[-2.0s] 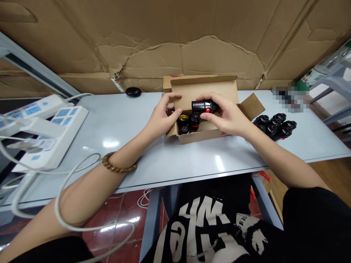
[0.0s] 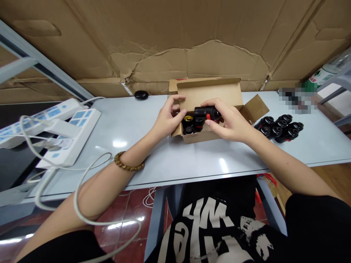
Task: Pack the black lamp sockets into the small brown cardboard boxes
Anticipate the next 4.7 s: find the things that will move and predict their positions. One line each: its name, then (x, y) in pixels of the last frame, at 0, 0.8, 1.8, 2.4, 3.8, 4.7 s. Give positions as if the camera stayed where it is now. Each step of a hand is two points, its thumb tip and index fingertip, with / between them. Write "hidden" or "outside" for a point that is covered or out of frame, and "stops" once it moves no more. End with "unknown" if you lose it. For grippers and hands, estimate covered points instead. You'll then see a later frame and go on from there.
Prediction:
black lamp socket with red button: (207, 113) (207, 114) (205, 115) (211, 107) (209, 118) (205, 125)
right hand: (206, 123)/(199, 110) (204, 121)/(199, 111) (204, 121)/(200, 112) (208, 116)/(204, 103) (206, 126)/(204, 117) (196, 129)/(207, 126)

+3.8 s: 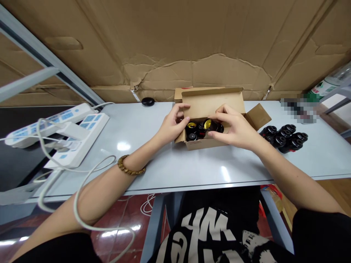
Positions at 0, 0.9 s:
black lamp socket with red button: (212, 126) (207, 133)
right hand: (209, 134)/(207, 125) (199, 136)/(209, 134)

